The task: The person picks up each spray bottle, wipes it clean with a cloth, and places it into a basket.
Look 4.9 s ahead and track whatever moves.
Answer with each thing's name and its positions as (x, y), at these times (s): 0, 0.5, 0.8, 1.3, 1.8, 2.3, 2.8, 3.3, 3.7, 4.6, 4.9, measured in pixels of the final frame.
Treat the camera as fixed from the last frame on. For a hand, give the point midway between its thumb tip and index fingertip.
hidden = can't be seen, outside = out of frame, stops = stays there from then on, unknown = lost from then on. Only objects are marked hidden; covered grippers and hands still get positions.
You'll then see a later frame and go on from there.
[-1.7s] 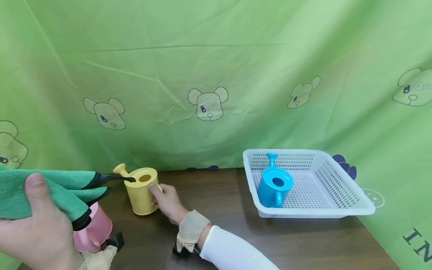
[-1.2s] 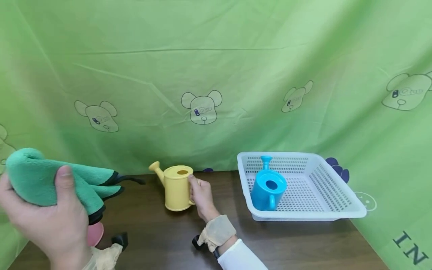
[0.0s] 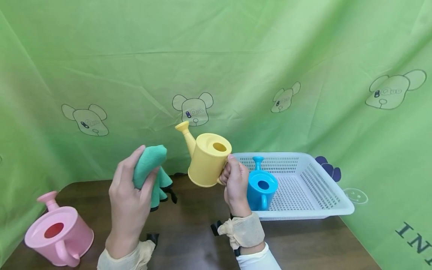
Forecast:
yellow watering can: (209, 160) (220, 153) (219, 151) (207, 149) (206, 145) (210, 143) (214, 140) (215, 143) (213, 145) (207, 154) (207, 155)
green cloth with black trim: (152, 173) (184, 175) (189, 175) (191, 174) (192, 173) (195, 176) (199, 177) (196, 177) (190, 173) (175, 169) (173, 170)
left hand: (153, 158) (184, 165) (197, 168) (196, 168) (198, 169) (200, 172) (205, 176) (201, 173) (196, 168) (179, 161) (178, 161)
right hand: (235, 167) (244, 161) (239, 161) (224, 165) (219, 167) (222, 164) (229, 162) (233, 160) (231, 161) (233, 165) (235, 165)

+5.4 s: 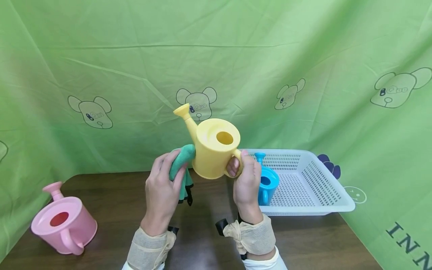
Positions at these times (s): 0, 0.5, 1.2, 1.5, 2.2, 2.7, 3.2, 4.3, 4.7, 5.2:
yellow watering can: (214, 149) (224, 142) (219, 143) (218, 146) (212, 153) (208, 156) (205, 158) (221, 151) (218, 152) (210, 152)
green cloth with black trim: (182, 166) (191, 169) (195, 170) (190, 168) (180, 166) (174, 165) (166, 163) (180, 168) (179, 169) (187, 184)
left hand: (187, 159) (197, 164) (203, 165) (196, 162) (185, 159) (177, 156) (167, 153) (185, 159) (184, 160) (194, 165)
right hand: (244, 162) (250, 160) (241, 160) (242, 160) (247, 162) (241, 166) (238, 166) (259, 163) (258, 163) (244, 169)

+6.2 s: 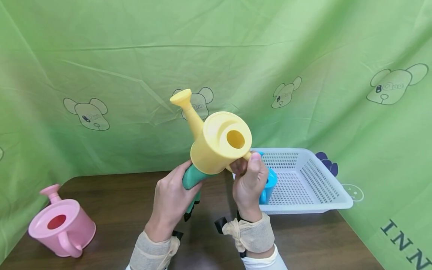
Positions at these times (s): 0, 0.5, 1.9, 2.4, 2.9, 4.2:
yellow watering can: (220, 143) (228, 140) (216, 154) (206, 170) (205, 170) (213, 162)
green cloth with black trim: (194, 181) (199, 178) (189, 171) (177, 167) (173, 166) (165, 166)
left hand: (201, 172) (204, 174) (194, 165) (183, 161) (177, 160) (166, 156)
right hand: (253, 164) (259, 162) (228, 171) (220, 180) (223, 174) (238, 172)

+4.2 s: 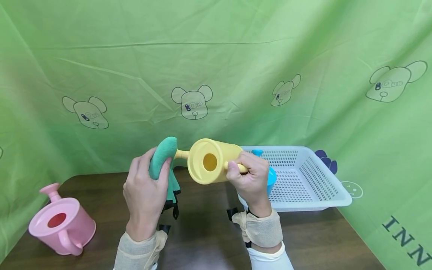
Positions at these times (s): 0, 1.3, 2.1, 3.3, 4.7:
yellow watering can: (213, 160) (228, 166) (215, 195) (229, 186) (254, 140)
green cloth with black trim: (165, 165) (190, 184) (183, 173) (188, 168) (190, 179)
left hand: (165, 155) (196, 164) (194, 167) (193, 167) (199, 172)
right hand: (238, 170) (261, 158) (246, 176) (267, 175) (290, 157)

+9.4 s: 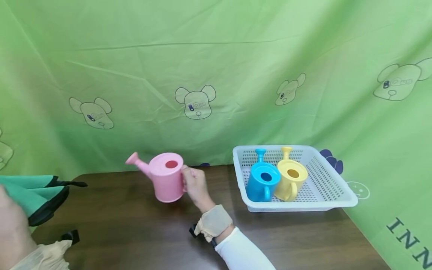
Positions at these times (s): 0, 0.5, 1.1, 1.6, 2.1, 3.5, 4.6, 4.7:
pink watering can: (167, 177) (201, 154) (228, 142) (230, 141) (230, 143) (226, 145) (213, 148) (214, 147)
green cloth with black trim: (34, 197) (61, 170) (118, 155) (143, 155) (149, 157) (165, 155) (186, 160) (187, 161)
left hand: outside (47, 155) (107, 143) (141, 144) (149, 145) (164, 144) (193, 150) (194, 151)
right hand: (187, 177) (221, 160) (251, 152) (257, 151) (261, 150) (256, 150) (241, 154) (242, 154)

